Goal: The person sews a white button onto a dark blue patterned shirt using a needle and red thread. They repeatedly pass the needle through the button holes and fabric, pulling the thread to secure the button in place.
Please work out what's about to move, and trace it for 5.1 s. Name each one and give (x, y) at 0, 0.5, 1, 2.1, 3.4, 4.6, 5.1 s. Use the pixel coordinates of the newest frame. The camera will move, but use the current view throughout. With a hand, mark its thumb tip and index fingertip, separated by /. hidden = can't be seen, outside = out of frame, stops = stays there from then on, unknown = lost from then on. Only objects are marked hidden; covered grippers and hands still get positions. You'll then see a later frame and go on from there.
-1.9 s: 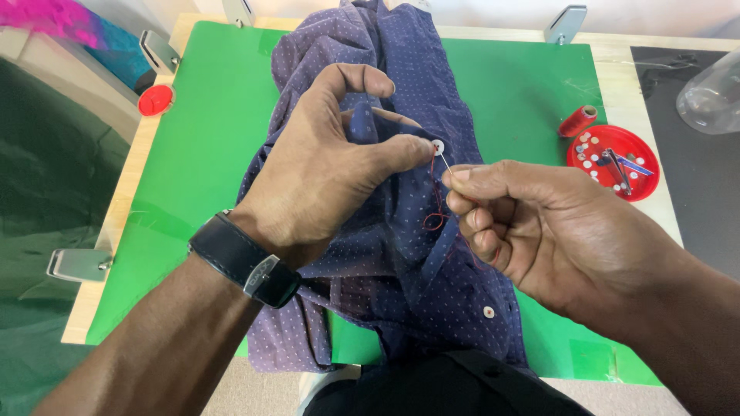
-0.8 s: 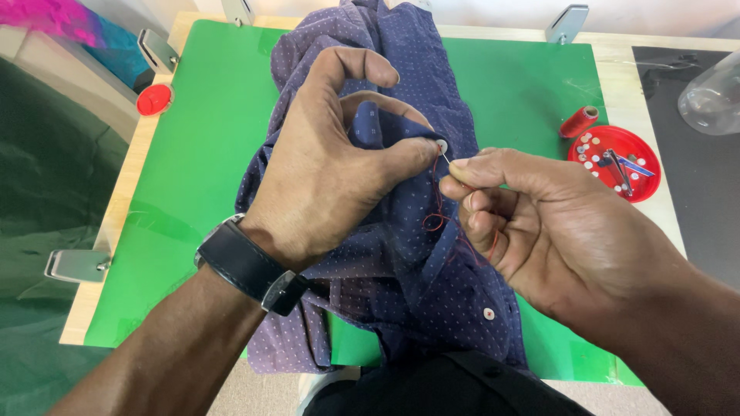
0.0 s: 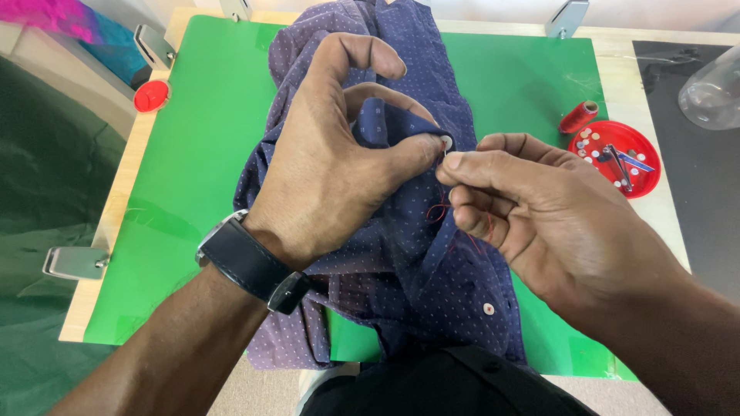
white button: (445, 142) (444, 144) (445, 149) (449, 148) (453, 144) (461, 149) (463, 151)
red thread: (438, 209) (436, 210) (435, 217) (434, 216) (449, 150) hidden hidden
left hand: (426, 151)/(390, 77) (426, 150)/(372, 57) (430, 148)/(367, 61) (429, 151)/(378, 63) (438, 146)/(382, 66) (437, 149)/(389, 75) (444, 148)/(390, 76)
right hand: (468, 160)/(472, 162) (512, 128)/(475, 139) (476, 131)/(443, 144) (484, 155)/(458, 163) (483, 156)/(460, 166) (497, 156)/(457, 165) (471, 154)/(453, 172)

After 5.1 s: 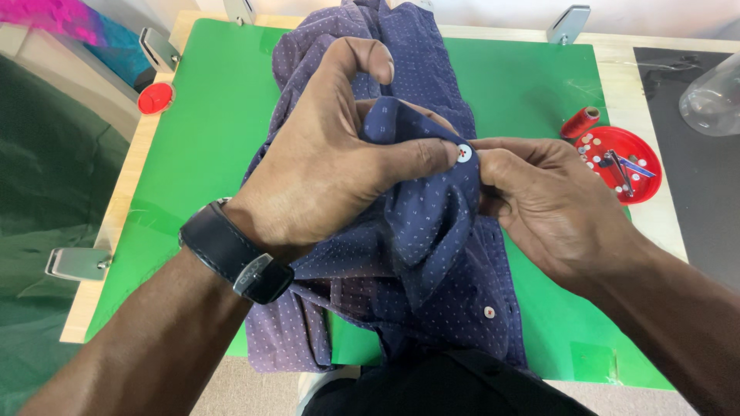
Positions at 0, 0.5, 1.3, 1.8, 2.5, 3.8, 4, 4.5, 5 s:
left hand: (446, 150)/(392, 79) (437, 153)/(396, 83) (438, 165)/(398, 82) (439, 166)/(399, 84) (443, 160)/(403, 76) (441, 161)/(403, 78) (445, 160)/(406, 76) (445, 159)/(408, 78) (445, 163)/(413, 86)
right hand: (473, 157)/(454, 175) (475, 164)/(456, 171) (479, 163)/(449, 158) (469, 179)/(444, 185) (469, 184)/(437, 173) (471, 184)/(442, 178) (474, 181)/(444, 170) (474, 185)/(445, 174) (473, 187)/(447, 175)

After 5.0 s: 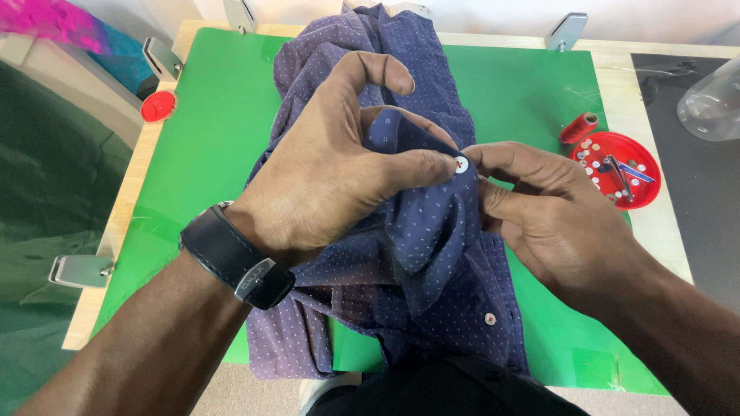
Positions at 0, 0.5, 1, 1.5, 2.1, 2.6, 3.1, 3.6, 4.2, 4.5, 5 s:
left hand: (444, 167)/(412, 90) (445, 166)/(413, 87) (446, 167)/(418, 89) (437, 167)/(406, 92) (443, 167)/(412, 94) (445, 180)/(421, 92) (447, 186)/(409, 86) (444, 175)/(411, 80) (423, 166)/(403, 108) (422, 157)/(397, 111) (427, 158)/(403, 105)
right hand: (473, 190)/(447, 178) (474, 190)/(446, 175) (478, 188)/(450, 169) (476, 187)/(449, 175) (475, 183)/(449, 175) (478, 184)/(456, 165) (481, 180)/(464, 148) (495, 171)/(444, 181) (482, 185)/(463, 180) (477, 179)/(477, 151) (465, 182)/(461, 171)

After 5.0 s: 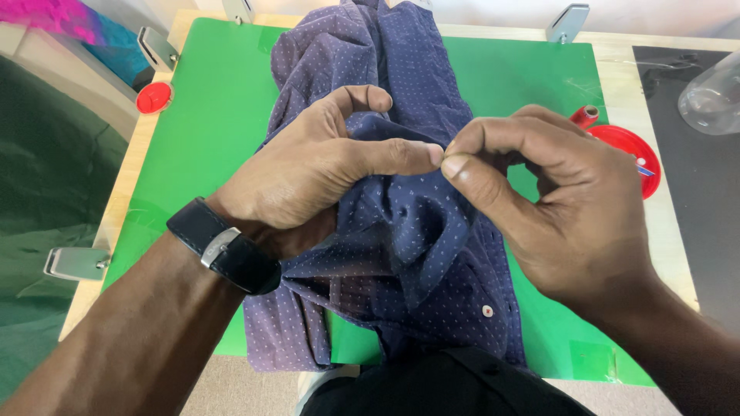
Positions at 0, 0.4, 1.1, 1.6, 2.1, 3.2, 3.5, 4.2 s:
white button: hidden hidden (437, 154) (437, 148) (440, 148) (442, 175) (443, 175) (445, 167)
sewing needle: hidden hidden (571, 110) (510, 109) (476, 134) (496, 131) (476, 155) (491, 144)
red thread: hidden hidden (486, 190) (460, 195) (449, 167) (442, 195) (433, 191) (455, 218)
left hand: (423, 153)/(400, 101) (420, 155)/(399, 114) (414, 146)/(387, 117) (413, 144)/(382, 106) (413, 140)/(386, 100) (423, 167)/(389, 112) (422, 165)/(390, 114) (422, 159)/(393, 109)
right hand: (462, 178)/(458, 167) (452, 170)/(455, 158) (590, 74)/(557, 95) (507, 148)/(467, 147) (465, 186)/(459, 194) (471, 188)/(476, 184) (430, 218)/(451, 195) (464, 190)/(467, 184)

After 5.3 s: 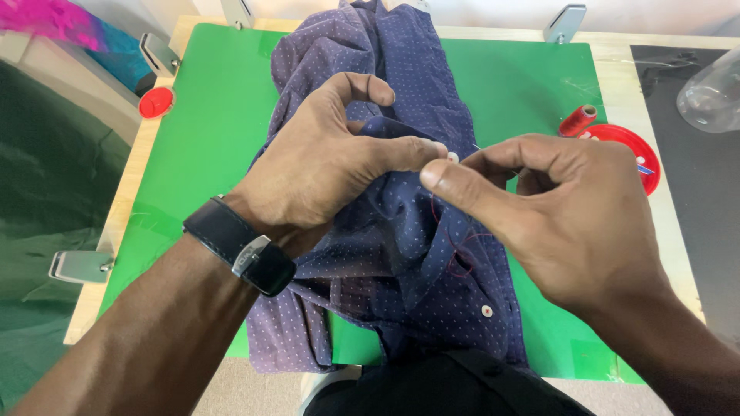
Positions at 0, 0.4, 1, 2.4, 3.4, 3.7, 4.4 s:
white button: (452, 157) (446, 157) (444, 152) (427, 160) (437, 160) (436, 154) (446, 154)
sewing needle: (478, 143) (474, 145) (490, 146) (486, 132) (456, 138) (491, 126) hidden
red thread: (451, 245) (451, 243) (454, 241) (446, 243) (444, 244) (461, 237) (467, 239)
left hand: (430, 151)/(394, 99) (428, 152)/(391, 100) (428, 151)/(386, 94) (416, 157)/(373, 116) (425, 156)/(380, 116) (422, 150)/(374, 110) (437, 157)/(401, 99)
right hand: (453, 189)/(472, 189) (463, 180)/(454, 179) (470, 185)/(477, 185) (478, 172)/(464, 166) (457, 181)/(442, 188) (516, 143)/(472, 161) (459, 169)/(462, 156)

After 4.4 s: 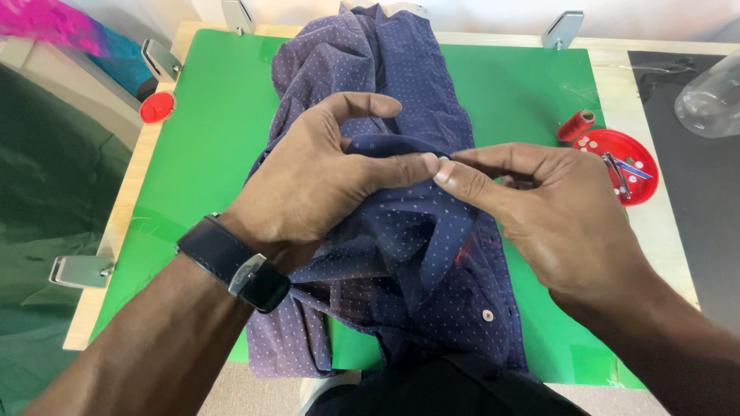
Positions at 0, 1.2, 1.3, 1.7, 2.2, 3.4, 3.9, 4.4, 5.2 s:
white button: (443, 162) (434, 133) (432, 137) (424, 136) (431, 134) (442, 145) stops
sewing needle: hidden (513, 127) (506, 120) (474, 130) (440, 146) hidden hidden hidden hidden
red thread: (465, 246) (460, 215) (459, 215) (457, 217) (469, 206) (461, 237) (455, 235) (460, 209) (448, 203)
left hand: (434, 165)/(398, 107) (418, 136)/(380, 100) (419, 140)/(381, 102) (412, 138)/(382, 92) (411, 139)/(382, 94) (428, 152)/(388, 89) (423, 147)/(380, 87) (420, 153)/(380, 89) (424, 147)/(376, 82)
right hand: (456, 176)/(459, 163) (510, 144)/(490, 122) (512, 142)/(517, 111) (496, 152)/(464, 152) (473, 157)/(443, 176) (471, 149)/(457, 167) (467, 157)/(454, 155) (521, 116)/(488, 131) (471, 120)/(444, 132)

